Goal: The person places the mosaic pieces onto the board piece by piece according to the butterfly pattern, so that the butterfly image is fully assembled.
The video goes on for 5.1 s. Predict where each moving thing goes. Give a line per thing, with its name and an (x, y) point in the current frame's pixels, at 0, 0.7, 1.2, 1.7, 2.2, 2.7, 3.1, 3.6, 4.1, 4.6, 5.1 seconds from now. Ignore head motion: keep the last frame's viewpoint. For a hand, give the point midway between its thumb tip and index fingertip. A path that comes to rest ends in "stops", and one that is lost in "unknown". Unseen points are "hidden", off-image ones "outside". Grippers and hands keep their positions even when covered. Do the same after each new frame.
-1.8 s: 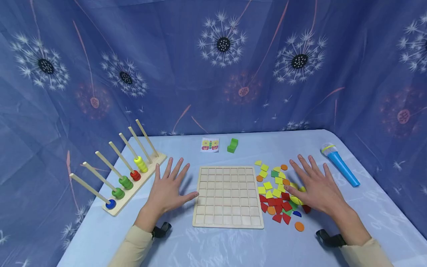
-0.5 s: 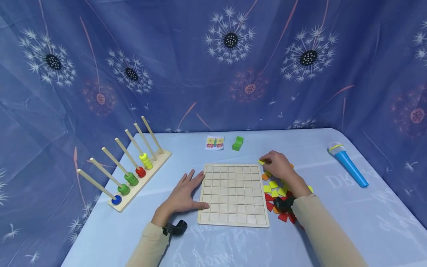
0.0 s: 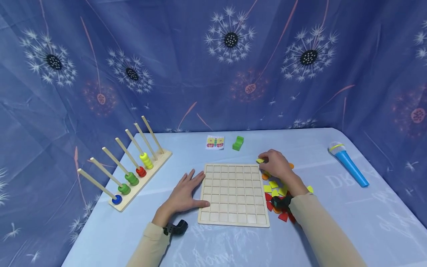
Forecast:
yellow quarter-circle tile: (260, 160) (233, 169) (219, 173) (210, 175) stops
yellow square tile: (271, 166) (271, 166) (271, 166) (271, 166) (271, 166) (271, 166) (271, 166) (271, 167) (268, 165) (269, 165) (253, 165)
right hand: (260, 162) (234, 171) (220, 174) (212, 175) (210, 177) (222, 171) (252, 166) (273, 168) (269, 167) (269, 167) (253, 168)

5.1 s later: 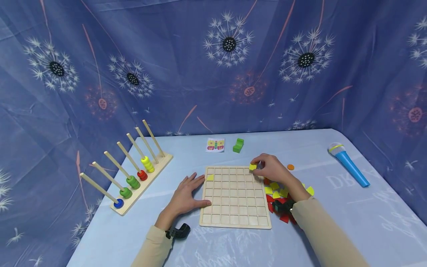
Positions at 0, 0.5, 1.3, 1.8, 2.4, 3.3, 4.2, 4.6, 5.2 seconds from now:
yellow square tile: (253, 167) (232, 173) (218, 177) stops
yellow quarter-circle tile: (283, 169) (283, 169) (283, 169) (283, 169) (284, 169) (286, 169) (266, 167) (244, 172) (226, 177)
right hand: (253, 169) (233, 174) (217, 179) (228, 174) (270, 167) (285, 171) (265, 169) (243, 175) (225, 180)

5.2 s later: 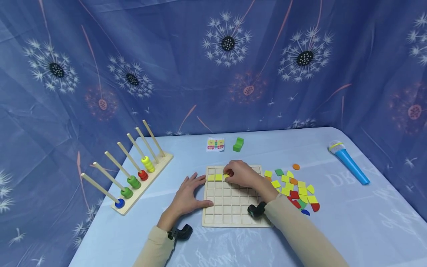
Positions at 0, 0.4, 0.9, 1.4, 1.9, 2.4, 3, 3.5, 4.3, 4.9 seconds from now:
orange round tile: (267, 179) (267, 179) (267, 179) (267, 179) (267, 179) (267, 179) (268, 178) (265, 173) (238, 175) (235, 177)
right hand: (225, 179) (225, 179) (235, 173) (265, 167) (275, 177) (268, 182) (267, 181) (264, 177) (236, 178) (234, 179)

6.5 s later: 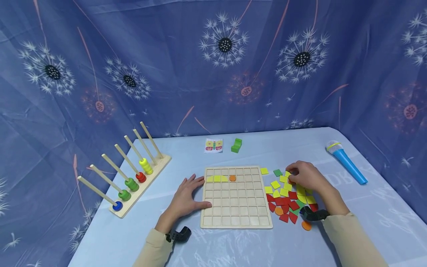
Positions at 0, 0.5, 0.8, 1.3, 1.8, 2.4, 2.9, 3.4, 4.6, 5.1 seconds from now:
yellow quarter-circle tile: (288, 174) (284, 171) (284, 169) (277, 168) (257, 172) (239, 178) stops
right hand: (289, 176) (286, 172) (285, 172) (279, 171) (257, 175) (240, 180) (240, 180) (252, 172) (265, 173) (259, 172)

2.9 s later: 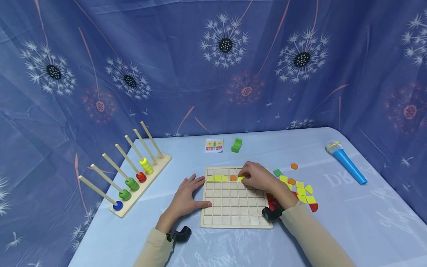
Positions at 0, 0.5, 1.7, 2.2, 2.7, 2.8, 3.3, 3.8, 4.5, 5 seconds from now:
yellow square tile: hidden hidden (266, 171) (259, 170) (249, 174) (248, 176) stops
right hand: (240, 180) (252, 172) (265, 172) (259, 172) (249, 176) (249, 177) (247, 180) (261, 169) (282, 180) (277, 195)

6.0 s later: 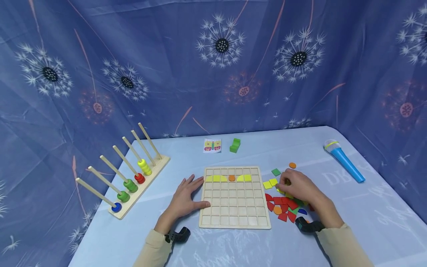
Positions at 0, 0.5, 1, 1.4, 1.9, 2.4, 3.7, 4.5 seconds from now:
yellow quarter-circle tile: (280, 189) (280, 187) (274, 182) (262, 178) (255, 178) (255, 178) (256, 178) hidden
yellow square tile: (267, 185) (267, 185) (267, 185) hidden hidden hidden (269, 182) (237, 182)
right hand: (280, 189) (277, 191) (272, 186) (261, 182) (255, 180) (254, 181) (269, 186) (236, 185)

